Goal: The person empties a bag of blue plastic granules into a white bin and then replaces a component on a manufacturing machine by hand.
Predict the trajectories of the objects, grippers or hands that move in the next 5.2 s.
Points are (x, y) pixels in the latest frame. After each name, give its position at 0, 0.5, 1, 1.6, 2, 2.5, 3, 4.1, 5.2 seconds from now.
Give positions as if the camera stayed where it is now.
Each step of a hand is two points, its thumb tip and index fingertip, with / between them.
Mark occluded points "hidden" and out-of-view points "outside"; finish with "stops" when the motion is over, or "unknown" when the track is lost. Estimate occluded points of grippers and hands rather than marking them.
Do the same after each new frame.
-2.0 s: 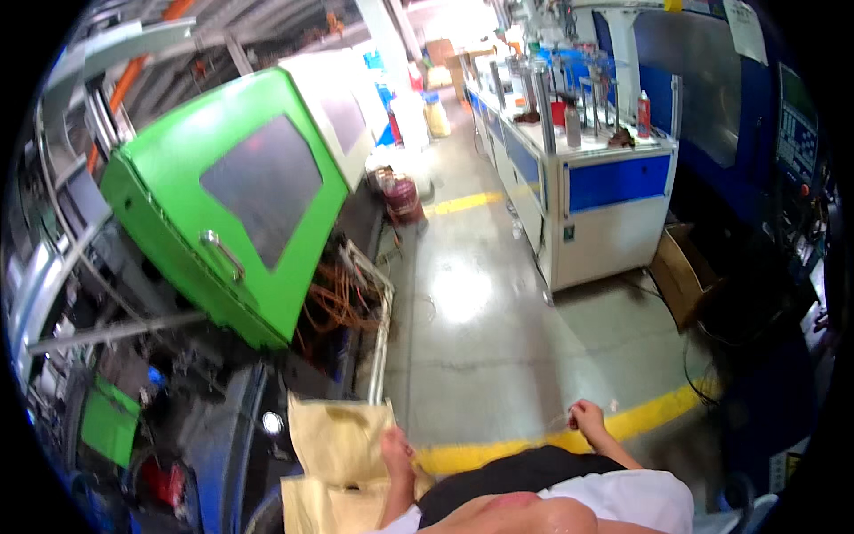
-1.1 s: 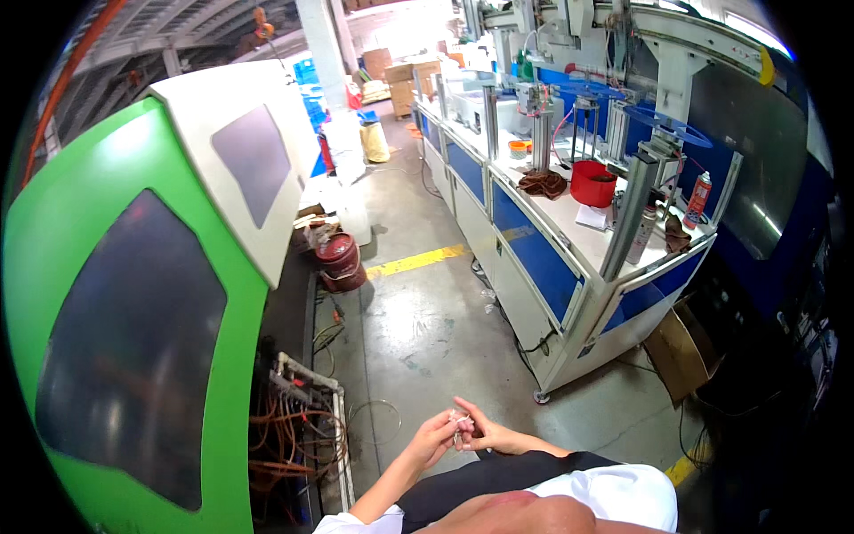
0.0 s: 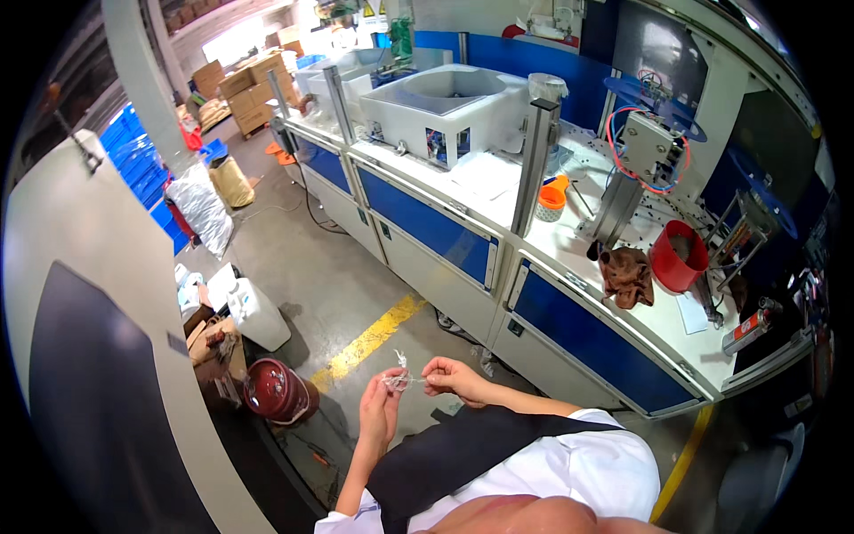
clear plastic strip: (398, 376) (391, 283) (415, 220) (429, 205) (419, 194) (421, 195) hidden hidden hidden
left hand: (384, 380)/(393, 377) (384, 267)/(385, 277) (412, 223)/(417, 215) (417, 197)/(420, 190) (419, 191)/(421, 186) stops
right hand: (429, 382)/(423, 374) (403, 278)/(397, 281) (416, 220)/(412, 218) (429, 207)/(430, 208) (529, 107)/(530, 99) (548, 100)/(548, 100) (534, 100)/(535, 81) (588, 85)/(574, 89) (534, 81)/(547, 71)

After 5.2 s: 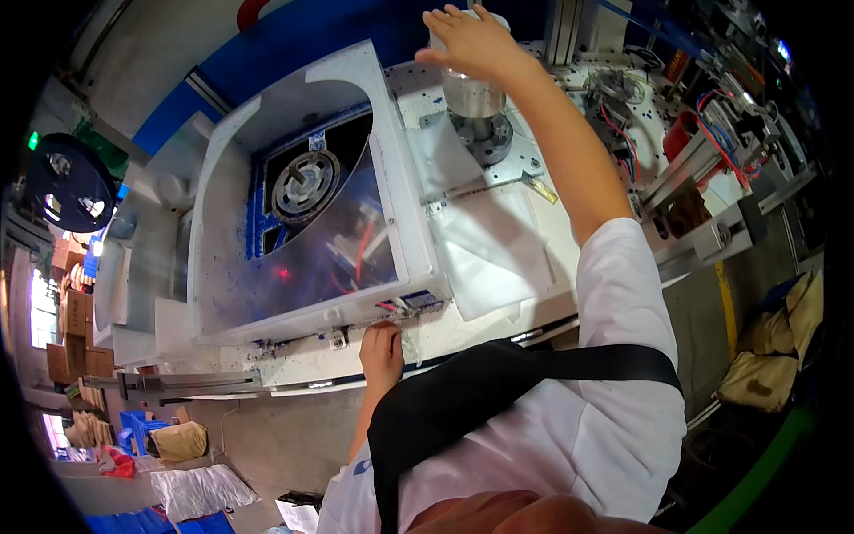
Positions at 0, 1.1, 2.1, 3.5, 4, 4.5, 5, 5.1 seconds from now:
clear plastic strip: hidden (412, 352) (413, 351) (394, 353) stops
clean white square sheet with hole: (494, 251) (494, 251) (494, 251) (510, 243) (535, 297) (553, 306) (645, 452) (629, 514)
left hand: (399, 338)/(398, 335) (406, 336)/(404, 331) (408, 335)/(405, 331) (374, 360)/(379, 339) (507, 299)/(514, 272) (537, 327)/(537, 270) outside outside
right hand: (430, 42)/(432, 10) (475, 12)/(469, 6) (534, 50)/(542, 32) (549, 232)/(546, 235) (561, 233)/(540, 242) (573, 251)/(552, 263) (674, 522)/(676, 525) outside

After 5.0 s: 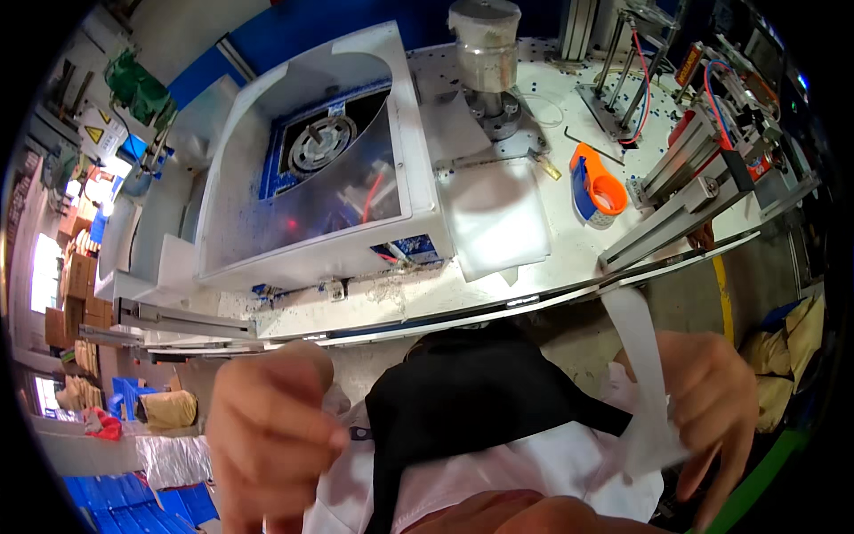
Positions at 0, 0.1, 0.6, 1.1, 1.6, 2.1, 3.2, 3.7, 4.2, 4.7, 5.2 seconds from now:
clean white square sheet with hole: (643, 387) (633, 455) (583, 489) (589, 486) (594, 482) (481, 226) (445, 208) (450, 228) (417, 244) (441, 247) (435, 247)
worn white cover sheet: (484, 16) (484, 16) (484, 16) (484, 16) (484, 16) (484, 16) (484, 16) (484, 16) (484, 16) (458, 24) (469, 25)
white zip tie loop: hidden hidden hidden hidden hidden hidden hidden hidden (498, 42) (528, 101) (528, 101)
left hand: outside outside outside outside outside (478, 304)/(416, 157) (410, 221)/(408, 177) (415, 235)/(424, 191) (397, 255)/(395, 214) (408, 254)/(412, 215) (404, 258)/(410, 224)
right hand: (681, 485)/(684, 488) (679, 521)/outside outside/(691, 533) outside/(720, 519) outside/(711, 518) (466, 127)/(463, 143) (428, 17)/(422, 13) (442, 41)/(437, 37) (498, 60)/(499, 56) (472, 5)/(480, 1) outside

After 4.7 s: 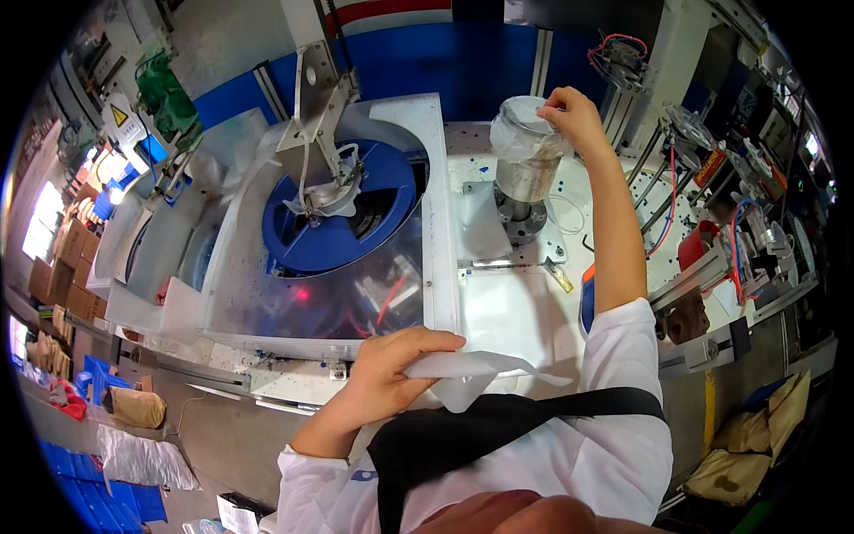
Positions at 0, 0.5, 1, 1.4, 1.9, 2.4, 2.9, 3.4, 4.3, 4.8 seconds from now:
clean white square sheet with hole: (474, 372) (468, 371) (477, 368) (479, 364) (498, 361) (493, 355) (514, 357) (510, 361) (489, 377) (494, 363)
worn white cover sheet: (524, 129) (532, 129) (521, 131) (529, 135) (523, 134) (522, 137) (522, 143) (522, 144) (604, 133) hidden
left hand: (442, 369)/(456, 341) (437, 371)/(451, 347) (446, 370)/(470, 341) (448, 363)/(466, 337) (461, 364)/(489, 339) (450, 356)/(487, 328) (470, 357)/(512, 331) (472, 359)/(509, 338) (442, 372)/(484, 352) (442, 361)/(484, 337)
right hand: (542, 112)/(549, 108) (559, 97)/(562, 101) (529, 96)/(537, 97) (557, 144)/(555, 146) (541, 132)/(575, 112) (545, 129)/(603, 115) (520, 156)/(570, 130) (536, 168)/(532, 162) (598, 176)/(602, 172) (537, 124)/(533, 115)

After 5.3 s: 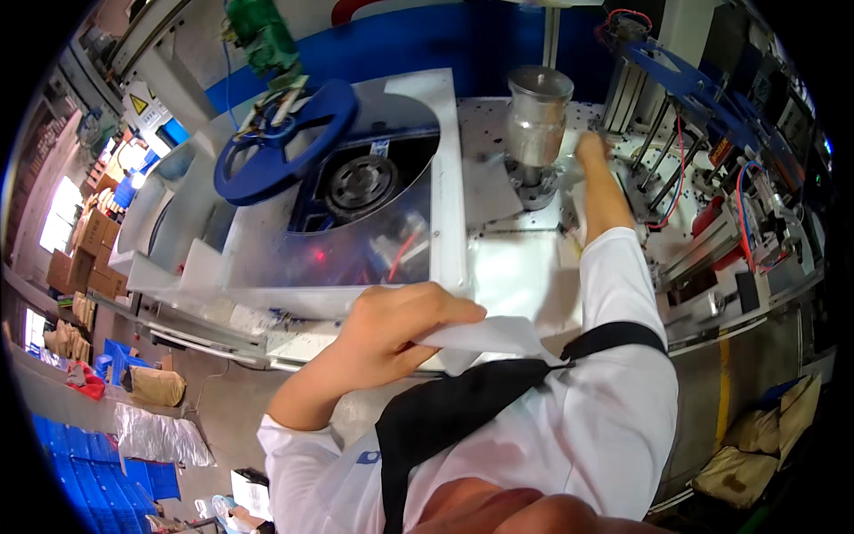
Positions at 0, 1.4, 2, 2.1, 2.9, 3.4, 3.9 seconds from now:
clean white square sheet with hole: (491, 339) (539, 88) (557, 101) (561, 99) (548, 89) stops
white zip tie loop: (585, 183) (585, 183) (585, 183) (572, 181) (534, 102) (554, 69) (548, 81)
left hand: (428, 350)/(471, 324) (521, 65)/(512, 37) (547, 91)/(556, 81) (547, 85)/(557, 76) (548, 25)/(551, 52) (546, 36)/(549, 46) (530, 61)/(524, 59)
right hand: (577, 132)/(579, 136) (594, 85)/(606, 71) (584, 164)/(589, 157) (581, 190)/(581, 183) (585, 114)/(581, 105) (587, 54)/(581, 51) (577, 71)/(570, 66)

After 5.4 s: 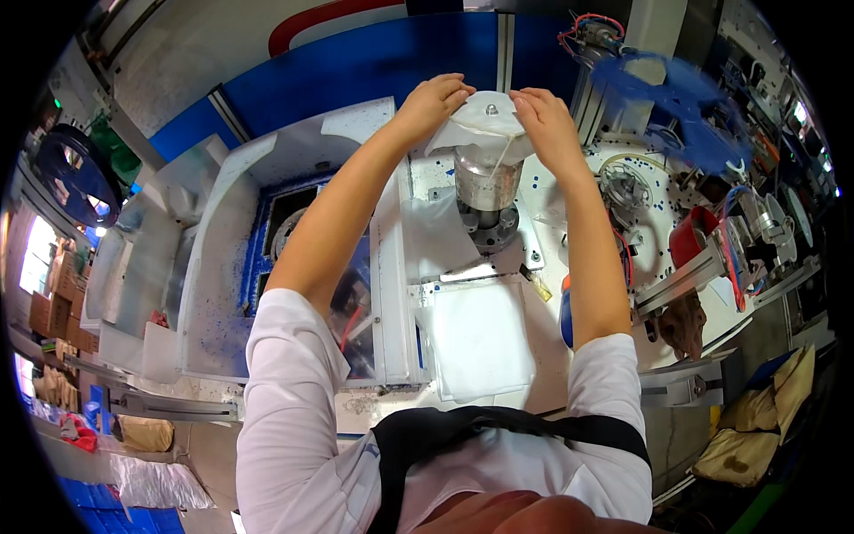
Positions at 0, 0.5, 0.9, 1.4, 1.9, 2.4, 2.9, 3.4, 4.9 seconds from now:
clean white square sheet with hole: (490, 120) (490, 119) (492, 119) (494, 120) (496, 125) (492, 121) (491, 122) (497, 123) (453, 179)
orange and blue tape dispenser: (566, 310) (566, 310) (566, 310) (566, 310) (566, 310) (566, 310) (566, 310) (566, 310) (518, 397)
left hand: (466, 94)/(472, 90) (469, 107)/(472, 89) (475, 112)/(472, 89) (485, 115)/(475, 91) (471, 106)/(470, 88) (480, 91)/(478, 95) (466, 98)/(470, 97) (465, 157)/(476, 147) (439, 408)/(460, 361)
right hand: (521, 103)/(516, 96) (518, 137)/(513, 112) (509, 137)/(504, 124) (515, 135)/(504, 129) (557, 150)/(558, 123) (526, 88)/(511, 98) (556, 108)/(524, 105) (533, 133)/(527, 139) (513, 419)/(530, 385)

